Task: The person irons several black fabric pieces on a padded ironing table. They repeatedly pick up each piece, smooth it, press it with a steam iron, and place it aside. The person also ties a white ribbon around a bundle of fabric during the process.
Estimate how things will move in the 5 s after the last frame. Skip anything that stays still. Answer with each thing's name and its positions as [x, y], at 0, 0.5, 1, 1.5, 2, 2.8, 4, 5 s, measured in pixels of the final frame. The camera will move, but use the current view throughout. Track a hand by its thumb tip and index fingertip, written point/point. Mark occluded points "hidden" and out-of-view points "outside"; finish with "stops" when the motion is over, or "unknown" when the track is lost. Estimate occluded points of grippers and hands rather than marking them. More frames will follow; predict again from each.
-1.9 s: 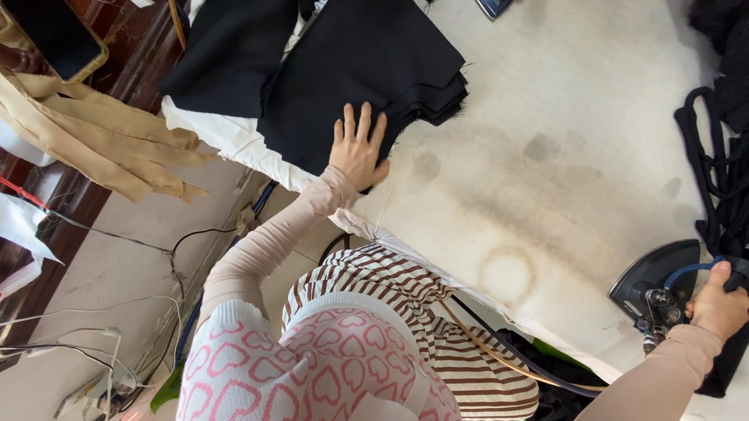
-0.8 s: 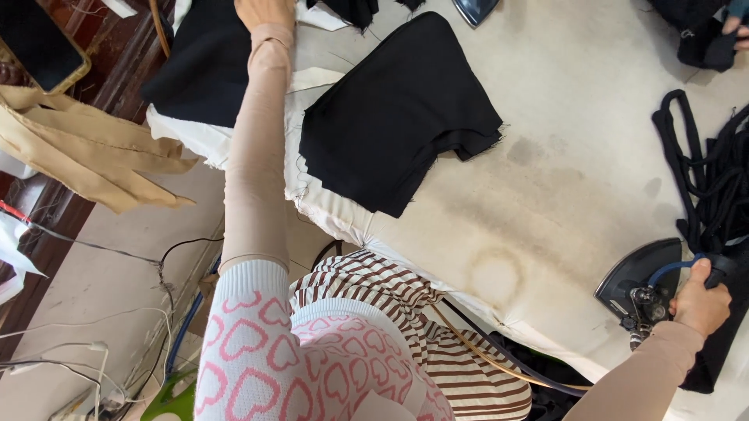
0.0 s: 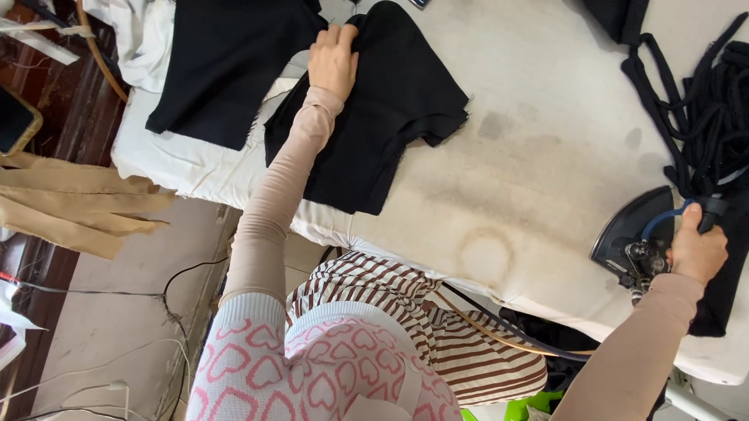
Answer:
black fabric piece: hidden [378, 101] [381, 98] [401, 115] [394, 106] [408, 165] [502, 238] [500, 191]
left hand: [352, 53]/[352, 35] [351, 58]/[358, 51] [375, 62]/[364, 51] [405, 119]/[406, 116] [377, 91]/[369, 84] [416, 145]/[428, 138] [485, 217]/[511, 209] [460, 156]/[462, 132]
right hand: [697, 204]/[688, 233] [696, 201]/[687, 229] [675, 194]/[697, 191] [445, 146]/[475, 107] [436, 119]/[445, 118] [437, 171]/[441, 168] [545, 240]/[548, 247] [570, 214]/[608, 200]

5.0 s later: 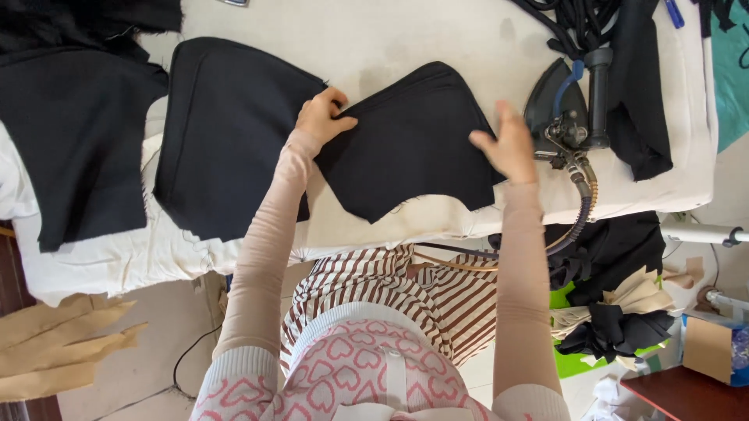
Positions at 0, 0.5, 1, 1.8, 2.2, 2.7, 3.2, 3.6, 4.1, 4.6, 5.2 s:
steam iron: [568, 105] [568, 105] [563, 114] [443, 112] [362, 137] [460, 92] [531, 161] [567, 124] [446, 136] [486, 76] [557, 97]
left hand: [355, 128]/[346, 104] [341, 154]/[328, 109] [401, 183]/[397, 145] [218, 158]/[200, 138] [186, 158]/[196, 141] [188, 153]/[202, 145] [217, 145]/[229, 140] [353, 135]/[346, 109] [314, 118]/[331, 114] [331, 116]/[335, 116] [350, 129]/[339, 122]
right hand: [478, 130]/[504, 100] [485, 157]/[507, 126] [588, 86]/[614, 80] [435, 88]/[464, 102] [327, 130]/[366, 127] [457, 58]/[482, 80] [542, 135]/[557, 162] [592, 90]/[602, 111] [438, 125]/[468, 126] [487, 31]/[513, 43] [474, 112]/[502, 94]

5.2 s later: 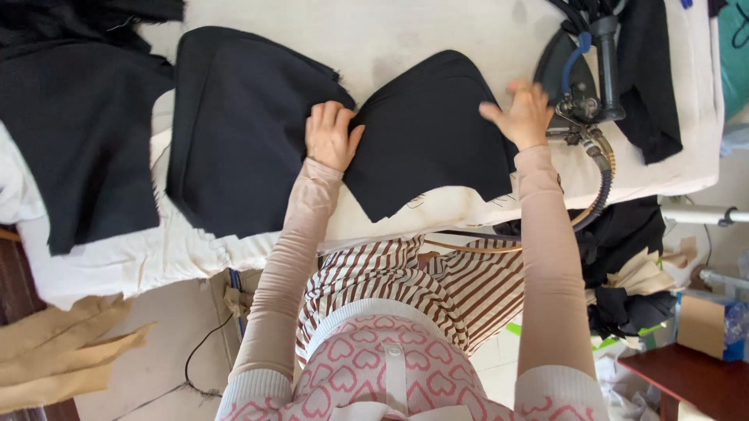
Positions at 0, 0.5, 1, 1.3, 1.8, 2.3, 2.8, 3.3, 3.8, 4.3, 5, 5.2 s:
black fabric piece: [431, 131] [420, 136] [209, 156] [103, 165] [87, 167] stops
black fabric piece: hidden hidden hidden hidden hidden hidden [254, 117] [265, 114] [323, 160] [471, 163] [440, 137] [437, 134]
left hand: [363, 124]/[352, 117] [376, 111]/[371, 99] unknown
right hand: [486, 104]/[513, 86] [498, 108]/[510, 97] [480, 132]/[492, 119] [476, 134]/[487, 121] [473, 133]/[484, 120] [474, 131]/[485, 118] [474, 134]/[485, 118] [411, 129]/[420, 106] [333, 148]/[348, 135] [504, 139]/[536, 141] [586, 56]/[593, 66] [591, 51]/[595, 69]

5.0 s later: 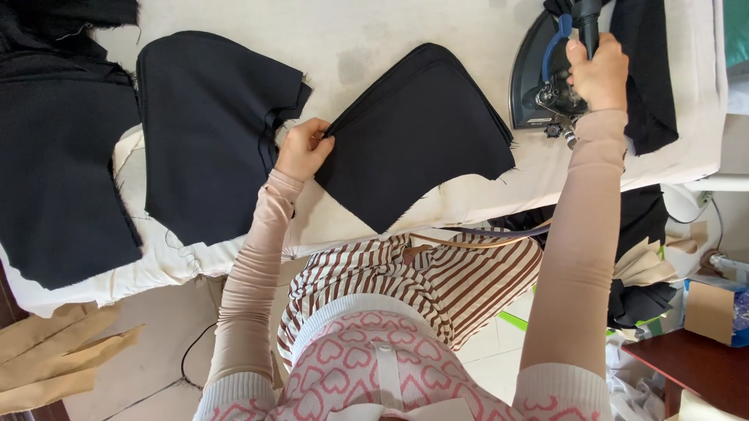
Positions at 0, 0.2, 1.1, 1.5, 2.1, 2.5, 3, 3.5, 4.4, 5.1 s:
steam iron: [552, 75] [555, 73] [435, 77] [342, 149] [460, 84] [538, 136] [569, 103] [568, 104] [445, 86] [556, 69]
black fabric piece: [415, 134] [413, 131] [390, 148] [409, 129] [409, 129] [409, 129] [409, 129] [410, 139] [428, 132] [421, 139]
left hand: [329, 139]/[328, 136] [331, 134]/[326, 128] [319, 144]/[320, 134] [181, 196]/[189, 197] [174, 199]/[188, 203] [172, 190]/[191, 194] [349, 139]/[325, 117] [342, 133]/[326, 139] [333, 142]/[334, 146] [348, 137]/[333, 137]
right hand: [575, 41]/[584, 51] [579, 35]/[584, 54] [423, 43]/[456, 56] [308, 162]/[340, 141] [460, 44]/[485, 64] [554, 100]/[569, 128] [602, 51]/[610, 78] [595, 61]/[606, 82] [427, 84]/[450, 70] [565, 19]/[579, 34]

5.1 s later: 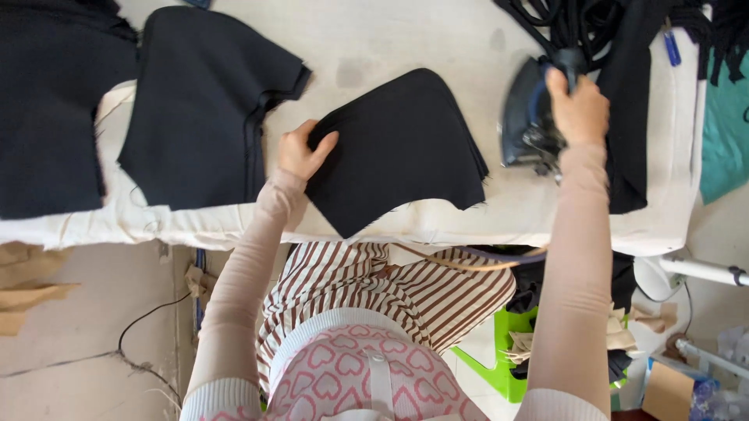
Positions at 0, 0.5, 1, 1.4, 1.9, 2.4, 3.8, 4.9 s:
steam iron: [538, 115] [544, 147] [545, 142] [547, 140] [545, 142] [546, 142] [547, 144] [539, 177]
black fabric piece: [396, 146] [339, 68] [62, 117] [49, 128] stops
black fabric piece: hidden hidden hidden hidden hidden hidden [229, 99] [277, 220]
left hand: [333, 135]/[320, 134] [326, 16]/[333, 39] outside outside [239, 107]/[202, 76] [177, 88]/[133, 61] [188, 77]/[182, 67] [256, 196]/[290, 175]
right hand: [552, 71]/[565, 88] [573, 95]/[590, 113] [576, 92]/[595, 113] [583, 92]/[597, 115] [581, 93]/[592, 115] [583, 93]/[594, 113] [582, 96]/[596, 115] [293, 184]/[311, 172]

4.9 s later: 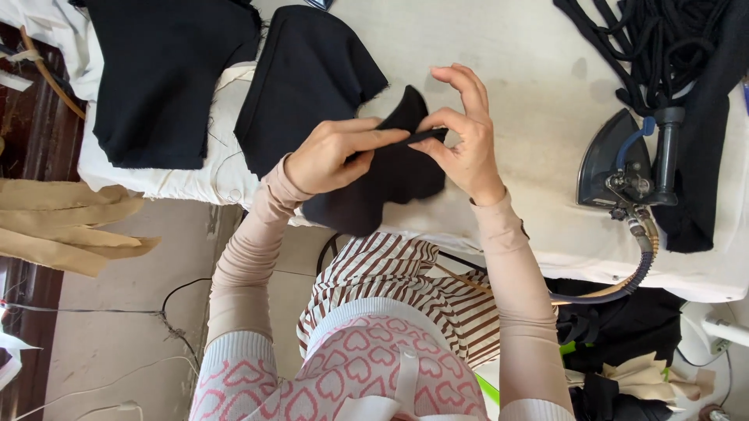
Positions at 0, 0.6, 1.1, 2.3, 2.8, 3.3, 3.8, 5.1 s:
steam iron: [626, 164] [626, 164] [626, 164] [622, 162] [538, 130] [438, 100] hidden [609, 152]
black fabric piece: [384, 170] [443, 189] [512, 170] [454, 134] [454, 134] [454, 134] [454, 134] hidden
left hand: [366, 148]/[405, 131] [417, 178]/[432, 140] [412, 162]/[416, 150] [371, 130]/[358, 91] [283, 142]/[264, 120] [269, 139]/[265, 130] [272, 141]/[271, 135] unknown
right hand: [408, 137]/[421, 132] [473, 172]/[479, 168] [591, 156]/[607, 151] [653, 141]/[663, 151] [548, 103]/[566, 128] [429, 78]/[457, 89] unknown

